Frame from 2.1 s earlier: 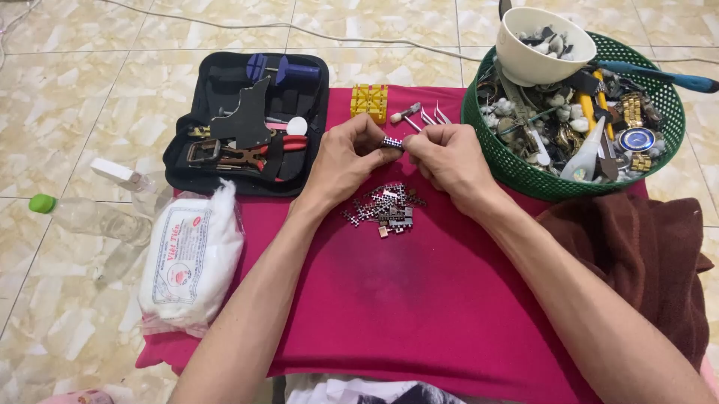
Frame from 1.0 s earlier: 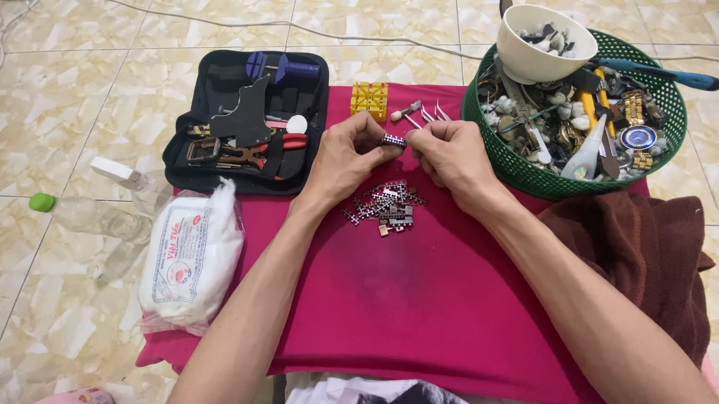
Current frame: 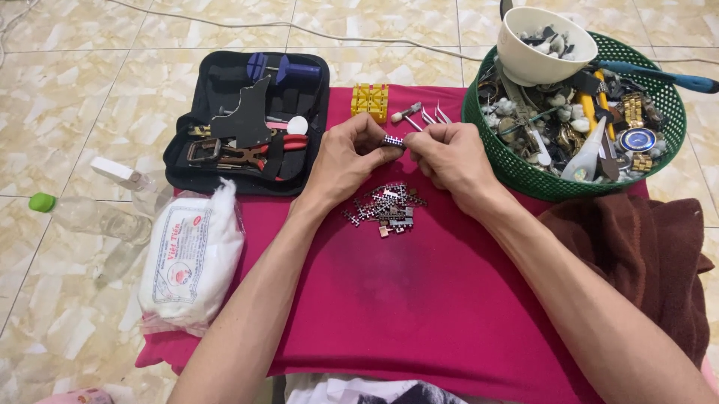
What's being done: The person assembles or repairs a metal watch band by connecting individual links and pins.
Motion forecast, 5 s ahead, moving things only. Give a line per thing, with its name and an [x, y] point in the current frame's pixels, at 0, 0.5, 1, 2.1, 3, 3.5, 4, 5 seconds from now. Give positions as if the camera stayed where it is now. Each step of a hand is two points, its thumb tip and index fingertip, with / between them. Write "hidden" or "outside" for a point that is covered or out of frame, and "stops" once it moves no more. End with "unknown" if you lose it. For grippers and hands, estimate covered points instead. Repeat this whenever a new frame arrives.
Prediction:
left hand: [399, 156]/[388, 144] [398, 156]/[388, 143] [399, 156]/[389, 143] [410, 173]/[399, 153] [401, 174]/[392, 155] [404, 175]/[403, 134] stops
right hand: [410, 143]/[412, 158] [410, 143]/[411, 158] [409, 142]/[412, 157] [408, 135]/[411, 151] [402, 142]/[406, 159] [402, 144]/[404, 159] [398, 153]/[405, 167] [402, 148]/[406, 162]

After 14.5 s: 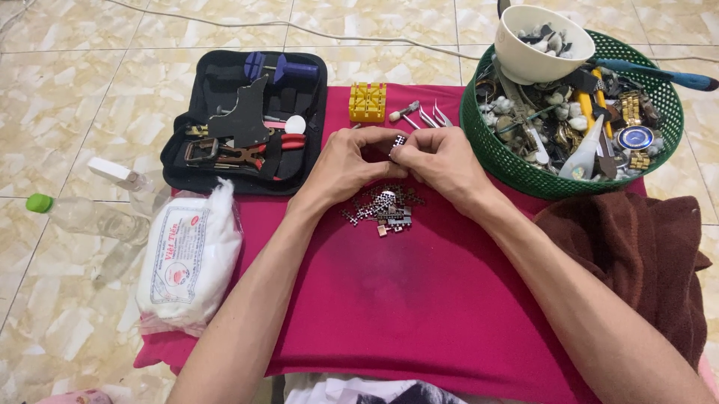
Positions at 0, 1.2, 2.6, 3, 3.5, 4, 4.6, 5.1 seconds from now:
right hand: [399, 156]/[402, 168] [403, 148]/[408, 162] [400, 149]/[403, 163] [397, 152]/[402, 167] [403, 145]/[408, 160] [399, 151]/[404, 165] [407, 142]/[411, 156] [402, 149]/[403, 163]

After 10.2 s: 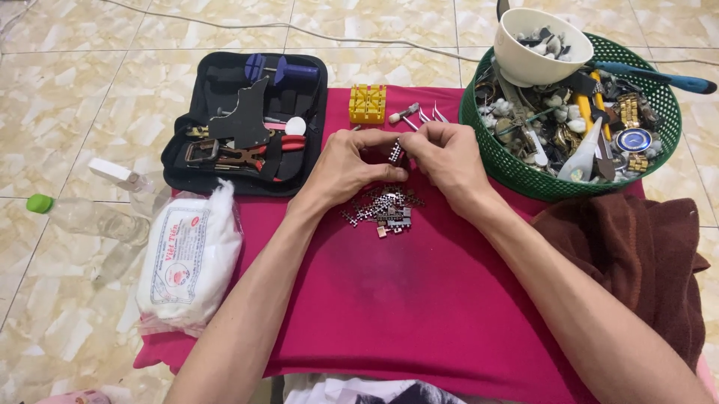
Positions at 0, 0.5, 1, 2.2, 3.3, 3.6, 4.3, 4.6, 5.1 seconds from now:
small rectangular metal watch piece: [394, 151] [392, 133] [385, 141] [385, 148] [388, 150] [380, 140] stops
left hand: [405, 183]/[406, 142] [410, 161]/[407, 128] [399, 158]/[394, 129] [393, 170]/[396, 138] [400, 172]/[400, 136] [396, 163]/[398, 118] stops
right hand: [406, 144]/[409, 159] [415, 132]/[416, 148] [420, 128]/[419, 145] [410, 147]/[418, 161] [408, 142]/[413, 158] [402, 146]/[402, 154] [418, 134]/[412, 140] [411, 146]/[407, 151] [406, 148]/[408, 161]

